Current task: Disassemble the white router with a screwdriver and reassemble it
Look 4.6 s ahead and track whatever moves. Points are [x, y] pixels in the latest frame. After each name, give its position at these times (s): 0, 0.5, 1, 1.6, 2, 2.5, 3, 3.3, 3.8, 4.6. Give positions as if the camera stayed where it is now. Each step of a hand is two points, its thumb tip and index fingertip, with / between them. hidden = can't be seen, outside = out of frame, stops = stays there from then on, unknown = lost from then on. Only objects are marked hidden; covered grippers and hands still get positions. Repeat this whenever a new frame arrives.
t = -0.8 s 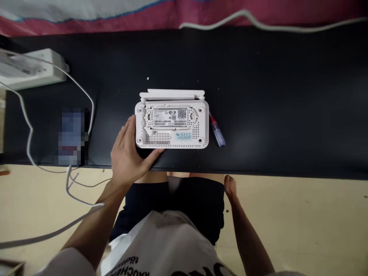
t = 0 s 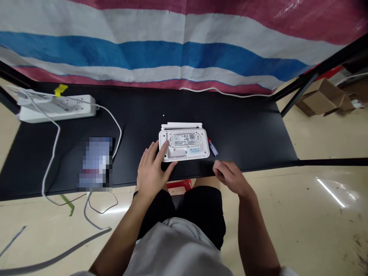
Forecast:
screwdriver with blue and red handle: [212, 146] [212, 146] [212, 146] [212, 146] [212, 146] [213, 146] [239, 153] [230, 152] [223, 150] [213, 144]
right hand: [215, 161]/[219, 176] [205, 148]/[211, 164] [210, 150]/[209, 160] [208, 153]/[211, 162] [205, 151]/[210, 161] [212, 149]/[213, 147] [248, 152]/[246, 150] [231, 151]/[231, 147] [221, 151]/[221, 147] [212, 149]/[214, 139]

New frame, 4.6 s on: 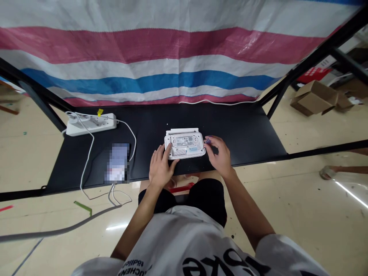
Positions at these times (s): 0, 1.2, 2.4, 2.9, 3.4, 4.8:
screwdriver with blue and red handle: [206, 143] [207, 143] [205, 142] [205, 142] [205, 143] [220, 143]
right hand: [206, 147]/[207, 138] [206, 147]/[209, 140] [203, 147]/[205, 139] [205, 147]/[205, 138] [204, 146]/[204, 139] [212, 139]/[220, 141]

